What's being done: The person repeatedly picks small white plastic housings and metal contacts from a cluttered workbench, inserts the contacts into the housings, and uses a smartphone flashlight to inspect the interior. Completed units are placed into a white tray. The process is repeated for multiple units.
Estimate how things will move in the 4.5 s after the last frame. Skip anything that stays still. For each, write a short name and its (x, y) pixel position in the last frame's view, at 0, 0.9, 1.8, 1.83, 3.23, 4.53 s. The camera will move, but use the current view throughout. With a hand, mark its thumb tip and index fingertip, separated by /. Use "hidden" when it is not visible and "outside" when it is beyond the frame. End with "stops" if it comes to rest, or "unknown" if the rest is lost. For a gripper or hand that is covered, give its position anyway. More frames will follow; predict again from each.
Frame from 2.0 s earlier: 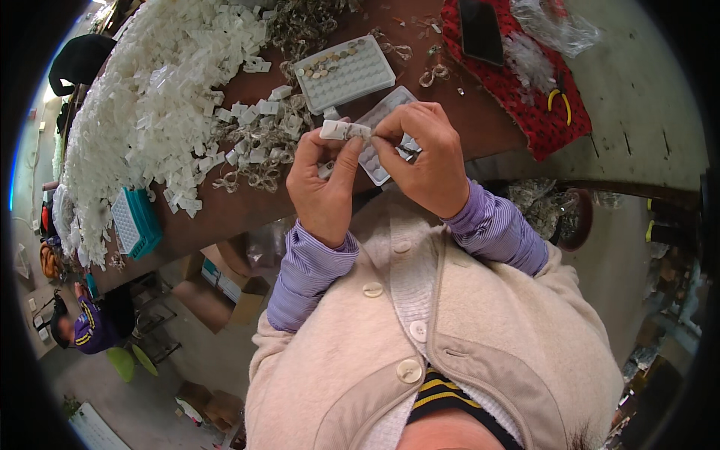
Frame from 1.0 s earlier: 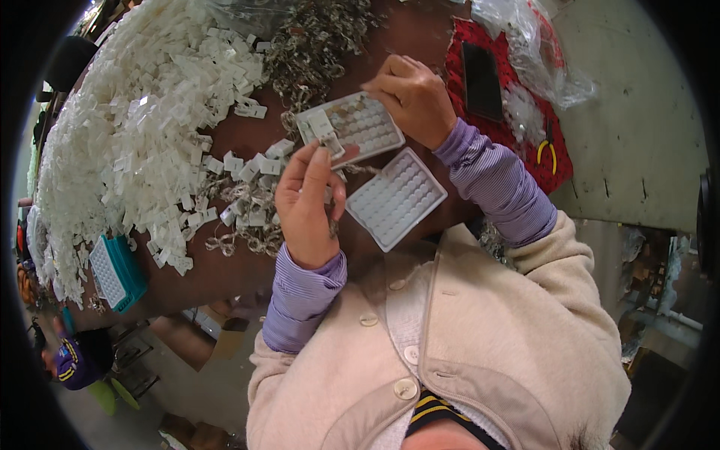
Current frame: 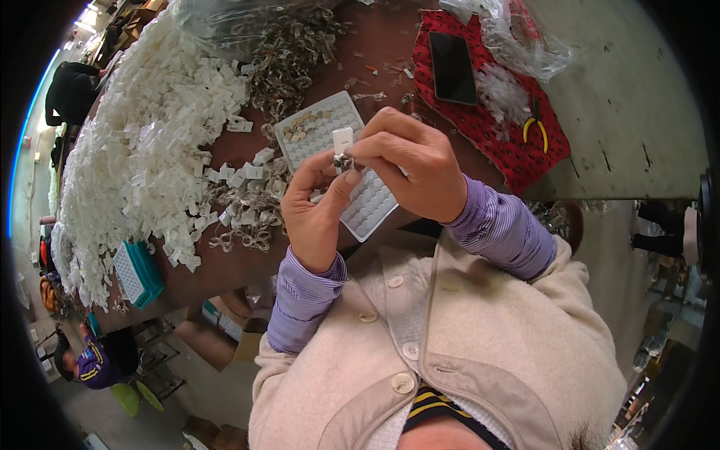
white plastic housing: (343, 145) (296, 146) (339, 164) (344, 165) (445, 167) (443, 168)
coiled LED wire with metal contact: (343, 165) (322, 178) (320, 198) (324, 198) hidden (407, 186)
left hand: (354, 175)/(339, 150) (307, 167)/(302, 154) (337, 180)/(343, 165) (342, 181)/(348, 167) (440, 178)/(436, 159) (435, 174)/(435, 154)
right hand: (363, 161)/(361, 151) (337, 126)/(330, 114) (354, 161)/(345, 152) (359, 160)/(351, 153) (451, 177)/(459, 157) (464, 160)/(467, 158)

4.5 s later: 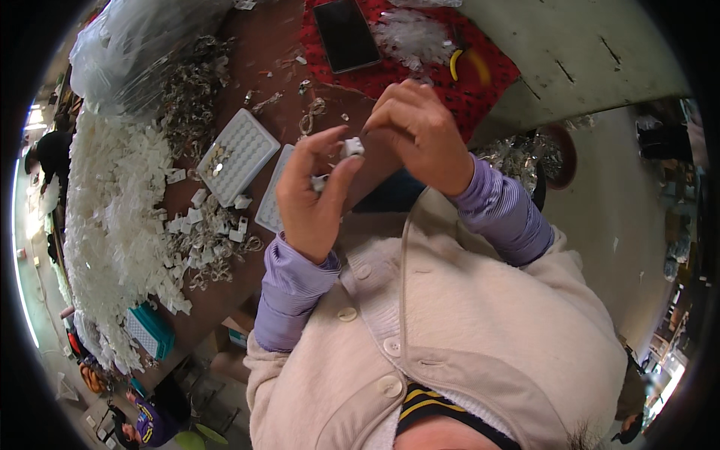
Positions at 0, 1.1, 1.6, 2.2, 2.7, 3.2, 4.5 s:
white plastic housing: (353, 147) (250, 202) (267, 183) (244, 240) (232, 235) (221, 230) (250, 238)
white plastic housing: hidden hidden hidden hidden hidden (227, 183) (257, 203)
coiled LED wire with metal contact: (319, 182) (260, 235) hidden hidden hidden hidden hidden
coiled LED wire with metal contact: (312, 115) (313, 113) (295, 148) (271, 204) (285, 191) (240, 212) (285, 203)
left hand: (346, 158)/(339, 137) (221, 184)/(261, 177) (293, 164)/(283, 156) (268, 212)/(258, 204) (174, 184)/(169, 180) (238, 213)/(220, 191) (274, 216)/(264, 210)
right hand: (379, 129)/(380, 126) (309, 100)/(318, 87) (300, 176)/(277, 154) (291, 198)/(289, 189) (299, 183)/(294, 179) (246, 211)/(244, 209) (300, 202)/(297, 199)

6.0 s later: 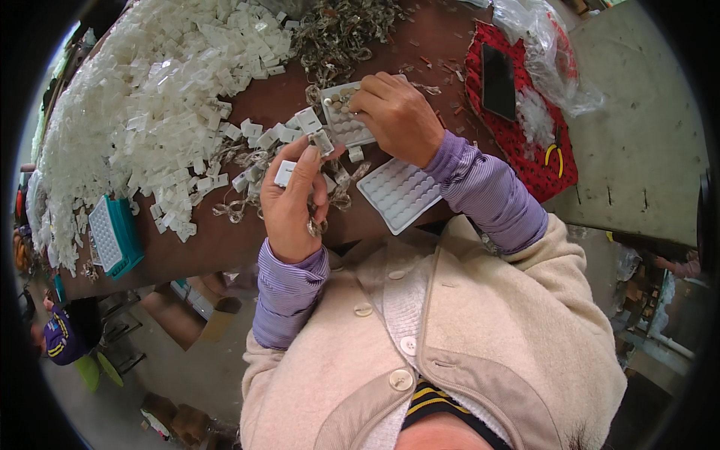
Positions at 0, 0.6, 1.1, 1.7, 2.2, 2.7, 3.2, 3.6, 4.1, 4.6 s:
white plastic housing: (286, 173) (372, 183) (292, 174) (382, 187) (360, 184) (439, 181) (432, 144) (453, 160) (453, 172) (364, 166)
white plastic housing: (316, 134) (409, 139) (320, 132) (423, 153) (410, 171) (469, 180) (458, 144) (482, 163) (487, 173) (368, 146)
coiled LED wire with metal contact: (342, 188) (341, 190) (340, 192) (419, 205) (408, 201) (458, 211) (458, 167) (449, 202) (466, 206) (370, 194)
coiled LED wire with metal contact: (425, 88) (425, 88) (425, 88) (425, 88) (425, 88) (425, 88) (425, 88) (425, 88) (425, 88) (410, 79)
left hand: (307, 151)/(315, 137) (411, 178)/(400, 151) (320, 155)/(322, 148) (421, 181)/(412, 164) (398, 178)/(404, 168) (465, 181)/(458, 180) (455, 143)/(453, 136) (479, 164)/(478, 155) (477, 174)/(475, 174) (346, 110)/(387, 120)
right hand: (358, 115)/(357, 108) (434, 170)/(435, 160) (369, 105)/(374, 91) (430, 173)/(438, 160) (429, 164)/(441, 154) (469, 196)/(488, 190) (521, 144)/(526, 144) (522, 149)/(521, 147) (492, 184)/(502, 182) (411, 73)/(417, 67)

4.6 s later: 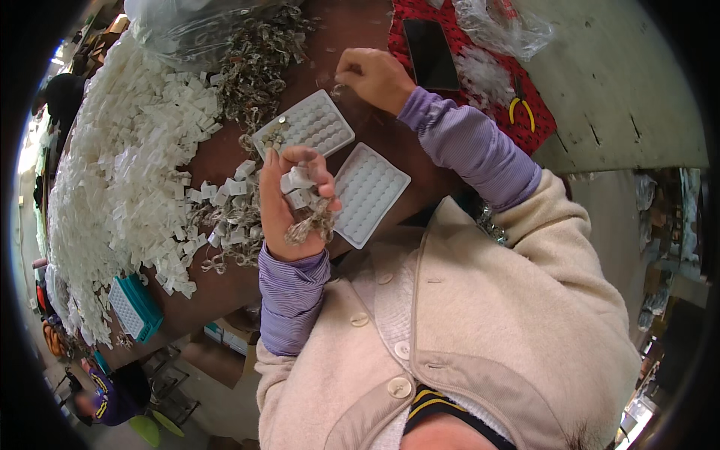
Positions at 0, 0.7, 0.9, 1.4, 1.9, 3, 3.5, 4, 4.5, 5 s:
white plastic housing: (297, 179) (323, 187) (317, 207) hidden hidden (302, 242) (302, 226) (225, 234) (231, 235) (283, 216)
white plastic housing: hidden hidden hidden hidden (228, 150) (324, 199) (330, 189) (226, 182) (235, 179) (295, 161)
coiled LED wire with metal contact: (338, 88) (411, 167) (361, 178) (318, 190) (299, 195) (344, 217) (350, 220) (277, 238) (277, 232) (284, 234)
left hand: (266, 153)/(307, 147) (367, 163)/(358, 154) (353, 180)/(343, 171) (198, 150)/(186, 146) (215, 175)/(215, 167) (332, 222)/(319, 214) (335, 199)/(339, 199) (233, 200)/(238, 185) (235, 204)/(240, 183) (313, 195)/(294, 170)
right hand: (337, 81)/(342, 72) (411, 161)/(410, 140) (379, 184)/(379, 174) (341, 182)/(338, 179) (325, 200)/(328, 193) (358, 219)/(356, 215) (370, 198)/(376, 191) (283, 142)/(280, 139) (282, 147)/(275, 143) (316, 179)/(316, 171)

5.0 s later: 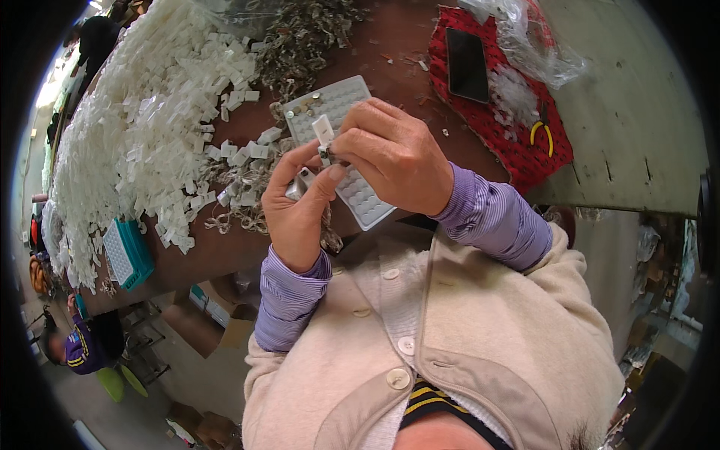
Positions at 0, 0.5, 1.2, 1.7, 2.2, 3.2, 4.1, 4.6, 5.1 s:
white plastic housing: (300, 184) (263, 184) (301, 182) (379, 165) (406, 155) (428, 134) (471, 136) (473, 136) (448, 142)
white plastic housing: (324, 134) (285, 135) (333, 132) (420, 135) (446, 138) (462, 127) (499, 132) (498, 130) (490, 136)
coiled LED wire with metal contact: (299, 203) (305, 206) (346, 193) (411, 180) (432, 182) (441, 168) hidden hidden (460, 187)
left hand: (335, 169)/(321, 143) (286, 158)/(291, 148) (340, 165)/(338, 147) (413, 150)/(416, 144) (444, 149)/(442, 143) (464, 135)/(460, 124) (501, 142)/(494, 127) (501, 143)/(495, 124) (480, 133)/(480, 130)
right hand: (342, 153)/(344, 145) (323, 117)/(322, 104) (339, 146)/(340, 131) (449, 131)/(450, 116) (459, 156)/(473, 144) (499, 108)/(506, 103) (505, 129)/(503, 125) (506, 128)/(507, 122) (505, 141)/(513, 137)

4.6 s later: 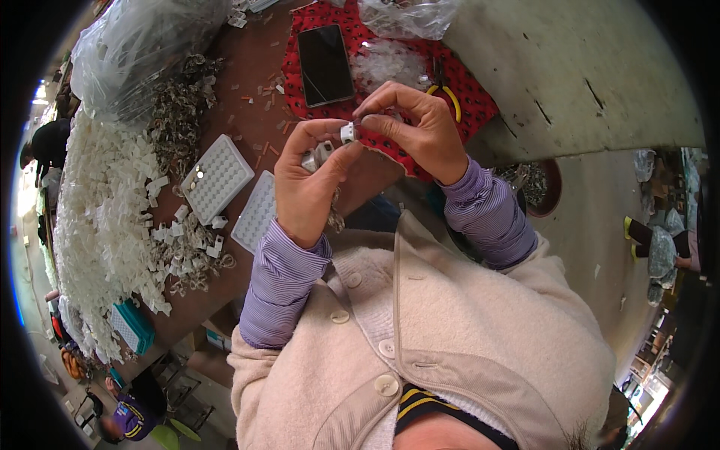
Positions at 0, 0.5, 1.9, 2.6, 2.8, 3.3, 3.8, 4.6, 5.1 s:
white plastic housing: (318, 155) (292, 177) hidden hidden hidden hidden hidden hidden hidden
white plastic housing: (349, 133) (332, 149) (259, 198) (262, 201) (227, 218) (230, 219) (225, 229) (217, 245) (216, 242)
coiled LED wire with metal contact: hidden hidden hidden hidden hidden hidden (252, 121) (243, 215) (287, 247)
left hand: (356, 146)/(346, 128) (319, 152)/(330, 142) (287, 176)/(280, 186) (277, 173)/(266, 164) (251, 193)/(245, 181) (252, 195)/(246, 185) (168, 183)/(163, 172) (236, 219)/(219, 211) (244, 228)/(229, 217)
right hand: (367, 122)/(366, 114) (350, 147)/(353, 141) (298, 137)/(300, 129) (292, 159)/(290, 144) (267, 176)/(242, 152) (265, 182)/(261, 178) (239, 108)/(240, 105) (244, 206)/(247, 207) (250, 224)/(250, 221)

